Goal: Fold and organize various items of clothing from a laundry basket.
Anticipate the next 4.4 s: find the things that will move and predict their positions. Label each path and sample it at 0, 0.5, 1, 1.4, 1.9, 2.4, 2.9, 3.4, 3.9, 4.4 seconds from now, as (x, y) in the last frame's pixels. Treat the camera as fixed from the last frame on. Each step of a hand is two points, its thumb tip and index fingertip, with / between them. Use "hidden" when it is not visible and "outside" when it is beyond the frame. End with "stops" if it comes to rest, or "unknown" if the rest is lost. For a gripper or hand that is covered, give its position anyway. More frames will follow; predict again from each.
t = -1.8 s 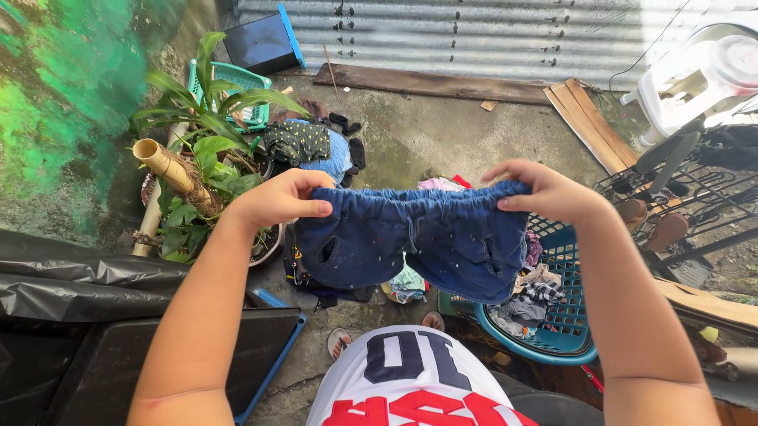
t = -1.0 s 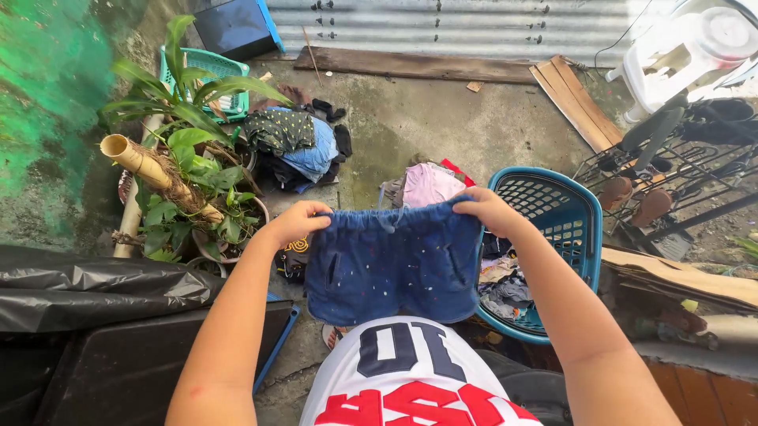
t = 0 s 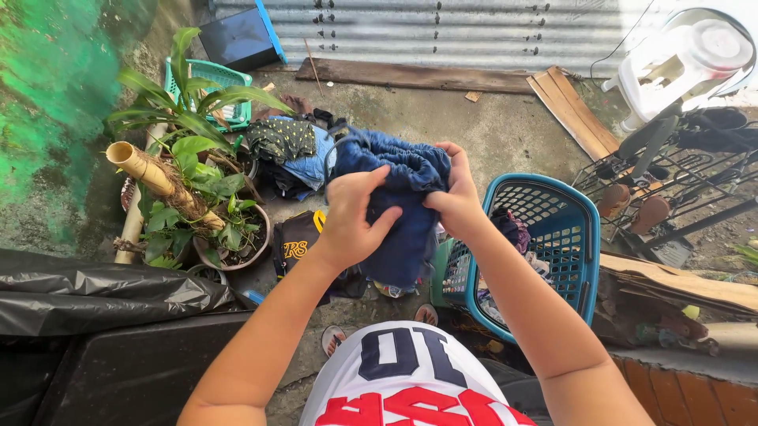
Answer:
blue speckled shorts: (397, 201) (387, 254) (399, 226) (380, 240) (369, 227) (360, 225) (292, 123) (333, 203) stops
left hand: (390, 211)/(374, 164) (364, 223)/(372, 212) (352, 225)/(350, 193) (320, 211)/(313, 202) (329, 223)/(345, 223) (338, 231)/(336, 218) (308, 166)/(306, 169) (369, 240)/(371, 236) (421, 242)/(425, 238) (445, 251)/(446, 247)
right hand: (423, 198)/(434, 142) (422, 246)/(407, 220) (425, 246)/(442, 181) (431, 227)/(439, 193) (399, 231)/(395, 216) (406, 241)/(408, 227) (438, 246)/(436, 240) (469, 248)/(471, 241) (488, 271)/(486, 259) (478, 276)/(476, 264)

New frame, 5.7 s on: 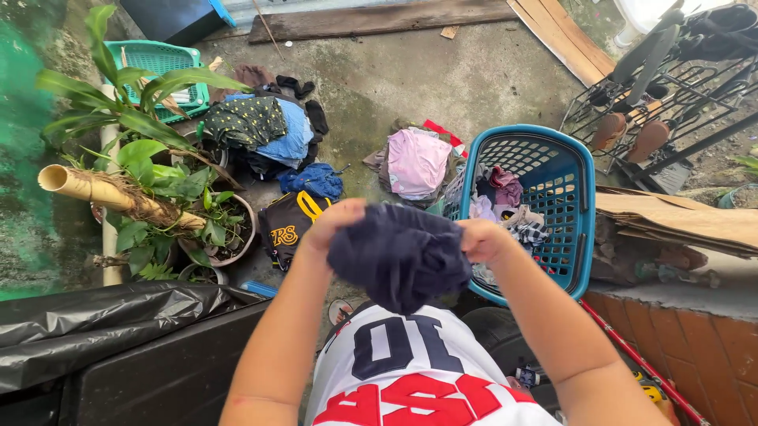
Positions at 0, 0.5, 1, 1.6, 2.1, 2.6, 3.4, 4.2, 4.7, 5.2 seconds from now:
dark navy underwear: (399, 254) (376, 235) (379, 222) (381, 226) (386, 211) (395, 237) (400, 250) stops
black and white checkered shorts: (529, 234) (529, 234) (529, 234) (529, 234) (529, 234) (529, 234) (529, 234) (505, 227) (483, 201) (422, 206)
left hand: (361, 213)/(379, 215) (346, 254)/(354, 235) (300, 217)/(301, 213) (323, 225)/(319, 225) (345, 205)/(338, 194) (383, 236)/(381, 210) (399, 260)/(398, 250) (455, 236)/(457, 228) (471, 195)/(483, 181) (364, 196)/(372, 184)
right hand: (475, 239)/(432, 233) (453, 250)/(457, 237) (475, 222)/(483, 218) (440, 215)/(442, 211) (420, 196)/(428, 179) (405, 225)/(407, 184) (500, 242)/(501, 234) (540, 204)/(531, 197) (491, 196)/(521, 164) (466, 184)/(442, 179)

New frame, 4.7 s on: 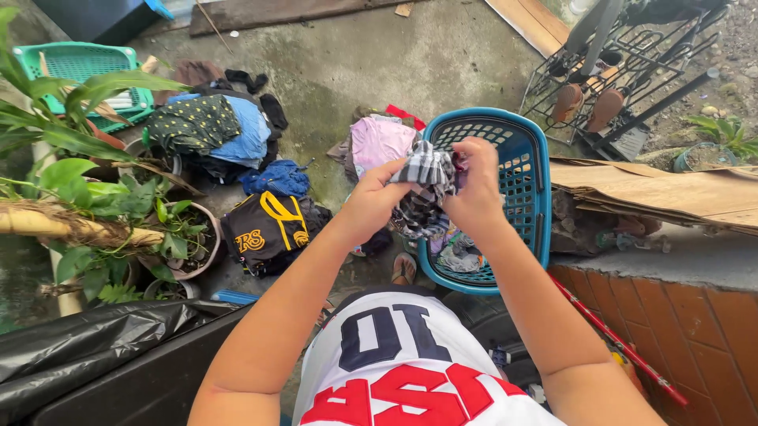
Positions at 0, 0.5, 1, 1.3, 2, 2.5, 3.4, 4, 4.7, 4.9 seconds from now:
black and white checkered shorts: (423, 187) (372, 195) (356, 202) (358, 203) (337, 185) (341, 240) (355, 253) (346, 232) (357, 226) (358, 216)
left hand: (412, 181)/(424, 166) (312, 191)/(319, 178) (306, 206)/(309, 195) (295, 215)/(312, 200) (279, 225)/(271, 220) (263, 230)/(259, 219) (327, 232)/(312, 186) (304, 228)/(301, 216) (316, 226)/(316, 225) (323, 229)/(313, 232)
right hand: (432, 181)/(456, 146) (408, 170)/(382, 168) (403, 195)/(394, 174) (403, 193)/(389, 180) (418, 186)/(385, 179) (389, 202)/(399, 184) (346, 236)/(331, 182) (399, 220)/(389, 209) (396, 206)/(399, 199) (431, 189)/(434, 174)

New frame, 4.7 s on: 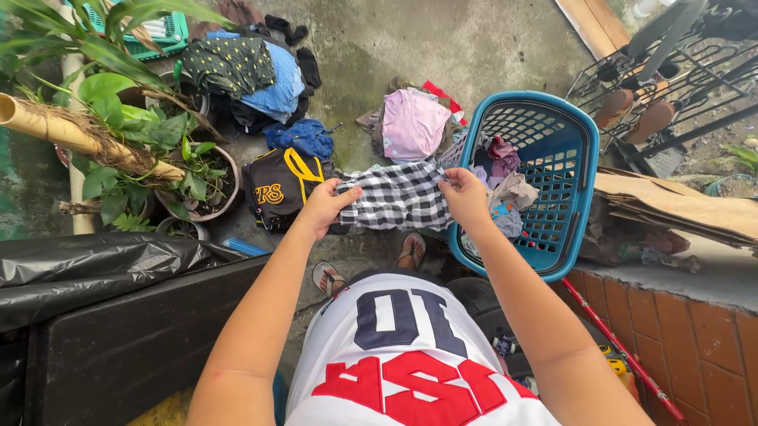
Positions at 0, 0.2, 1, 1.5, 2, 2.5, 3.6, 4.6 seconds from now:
black and white checkered shorts: (397, 196) (394, 187) (367, 203) stops
grey boxer briefs: (507, 222) (507, 222) (507, 222) (506, 169) (518, 183) (436, 223) (346, 252) (359, 220)
left hand: (359, 189)/(356, 188) (358, 194)/(345, 195) (382, 217)/(381, 217) (433, 207)/(429, 193) (447, 159)/(454, 156) (371, 166)/(371, 143) (240, 170)/(269, 159) (253, 168)/(262, 192)
right hand: (440, 183)/(444, 175) (479, 171)/(484, 155) (483, 237)/(489, 203) (513, 166)/(509, 159) (515, 193)/(504, 152) (454, 189)/(450, 168) (466, 311)/(424, 308) (464, 157)/(446, 152)

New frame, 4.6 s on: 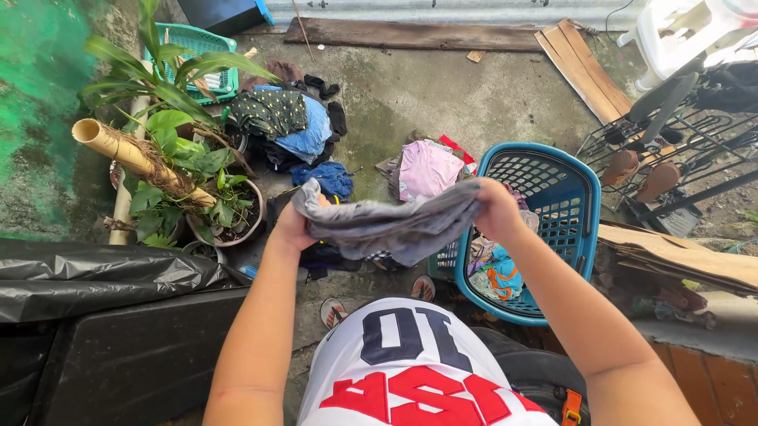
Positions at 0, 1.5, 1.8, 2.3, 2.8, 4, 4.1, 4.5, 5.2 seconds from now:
grey boxer briefs: (391, 224) (401, 232) (385, 187) (377, 197) (368, 243) (381, 223) (379, 221) (370, 220) (387, 220)
left hand: (296, 189)/(302, 209) (301, 231)/(311, 214) (297, 210)/(292, 167) (266, 195)/(281, 156) (296, 242)/(298, 224) (277, 229)/(284, 211) (278, 221)/(278, 211) (268, 168)/(273, 168) (373, 211)/(361, 162)
right hand: (479, 191)/(463, 186) (487, 258)/(481, 231) (498, 217)/(488, 209) (497, 158)/(501, 157) (463, 210)/(467, 206) (478, 161)/(472, 155) (479, 175)/(473, 170) (472, 147)/(466, 139) (406, 204)/(395, 190)

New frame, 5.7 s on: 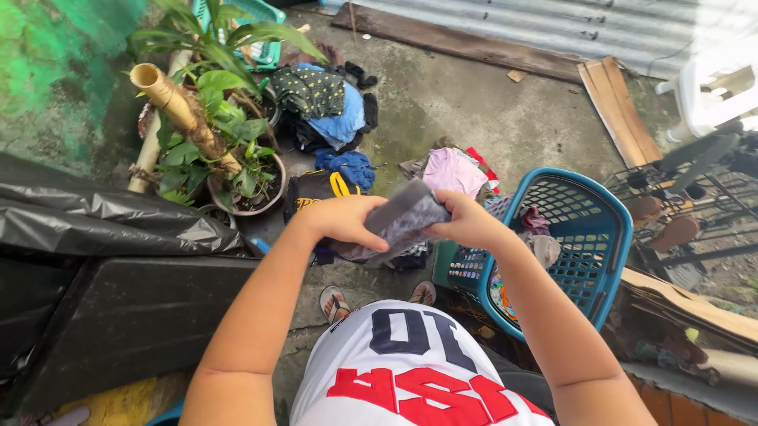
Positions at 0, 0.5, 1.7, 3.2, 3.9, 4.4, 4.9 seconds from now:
grey boxer briefs: (397, 221) (374, 231) (311, 207) stops
cream garment with yellow trim: (491, 264) (491, 264) (491, 264) (488, 208) (416, 208) (440, 206) (415, 208)
left hand: (386, 246)/(398, 213) (338, 224)/(339, 217) (411, 224)/(412, 221) (484, 163)/(489, 168) (425, 184)/(430, 173) (414, 192)/(418, 187) (423, 185)/(446, 171)
right hand: (426, 232)/(417, 206) (425, 222)/(417, 211) (498, 254)/(499, 251) (546, 214)/(550, 194) (426, 266)/(425, 245) (446, 217)/(485, 184) (409, 242)/(443, 205)

